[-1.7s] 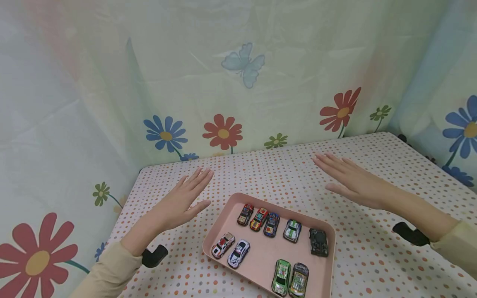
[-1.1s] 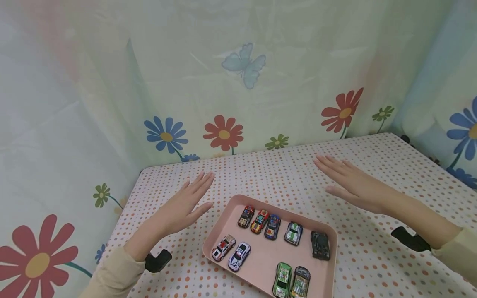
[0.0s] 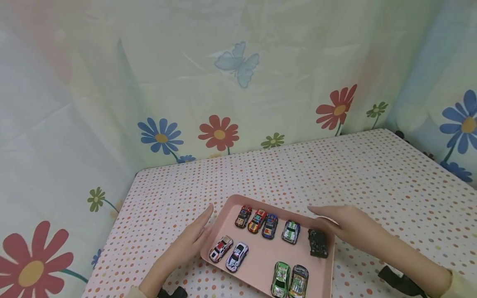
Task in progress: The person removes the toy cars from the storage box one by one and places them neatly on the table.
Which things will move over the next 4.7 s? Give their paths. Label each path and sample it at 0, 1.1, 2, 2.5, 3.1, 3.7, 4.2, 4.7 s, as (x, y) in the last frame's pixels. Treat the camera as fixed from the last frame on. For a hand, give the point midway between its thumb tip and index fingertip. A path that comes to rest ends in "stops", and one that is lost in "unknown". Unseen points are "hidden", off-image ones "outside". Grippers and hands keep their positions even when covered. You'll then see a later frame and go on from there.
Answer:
dark green toy tank: (318, 243) (319, 245) (316, 249) (308, 245) (306, 189) (326, 187) (317, 187) (307, 187)
left hand: (222, 216) (224, 224) (223, 228) (223, 229) unknown
right hand: (323, 214) (330, 242) (323, 247) (320, 242) (320, 188) (338, 186) (329, 186) (313, 181)

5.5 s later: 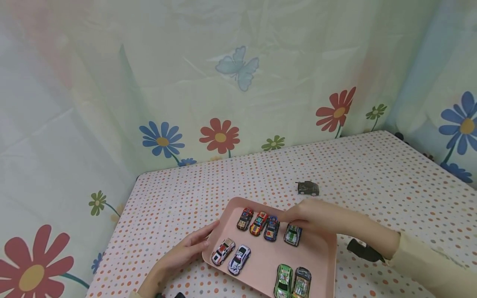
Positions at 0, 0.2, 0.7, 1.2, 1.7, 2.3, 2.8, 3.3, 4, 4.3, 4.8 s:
white toy car with green stripes: (293, 235) (293, 235) (292, 236) (292, 237) (292, 238) (293, 239) (289, 233) (292, 214) (314, 192) (319, 192) (324, 197)
right hand: (296, 223) (300, 228) (302, 233) (301, 235) (299, 236) (301, 236) (299, 231) (304, 213) (322, 194) (327, 195) (334, 199)

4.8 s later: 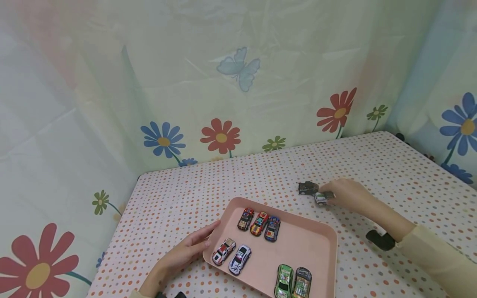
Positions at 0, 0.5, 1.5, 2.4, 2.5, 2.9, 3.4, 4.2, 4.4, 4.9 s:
bright green toy car: (283, 281) (283, 281) (283, 281) (283, 281) (283, 281) (284, 283) (282, 286) (280, 262) (281, 253) (295, 209)
right hand: (335, 200) (336, 203) (329, 197) (291, 261) (291, 267) (292, 279) (292, 284) (292, 260) (294, 250) (309, 210)

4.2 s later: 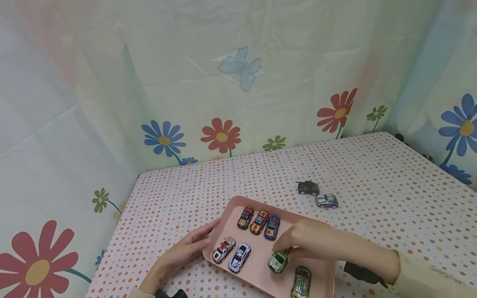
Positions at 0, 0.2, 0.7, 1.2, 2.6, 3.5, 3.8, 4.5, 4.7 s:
bright green toy car: (279, 260) (280, 251) (295, 208) (317, 188) (331, 190) stops
right hand: (291, 258) (293, 249) (309, 209) (328, 189) (344, 189) (339, 185) (320, 192) (304, 253) (305, 269)

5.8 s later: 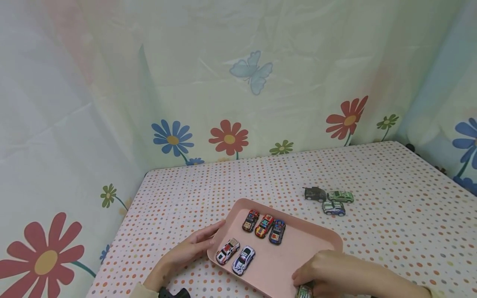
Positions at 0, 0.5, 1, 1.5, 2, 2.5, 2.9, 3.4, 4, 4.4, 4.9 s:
olive green and orange toy car: (303, 291) (302, 277) (314, 240) (333, 211) (356, 200) (361, 204) (358, 208) stops
right hand: (313, 289) (315, 271) (330, 238) (348, 213) (371, 202) (378, 206) (375, 208) (375, 209) (352, 191) (311, 199) (290, 223)

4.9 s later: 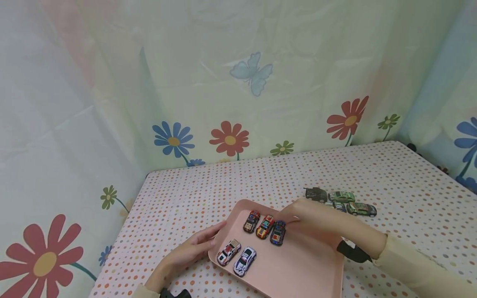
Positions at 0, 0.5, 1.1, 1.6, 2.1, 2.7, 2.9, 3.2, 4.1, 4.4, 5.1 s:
blue toy car: (278, 233) (278, 235) (277, 236) (276, 239) (271, 223) (298, 193) (303, 194) (306, 200) (308, 207) (308, 207) hidden
right hand: (291, 224) (289, 235) (290, 234) (291, 235) (285, 225) (308, 195) (314, 196) (317, 202) (319, 208) (319, 208) (295, 203)

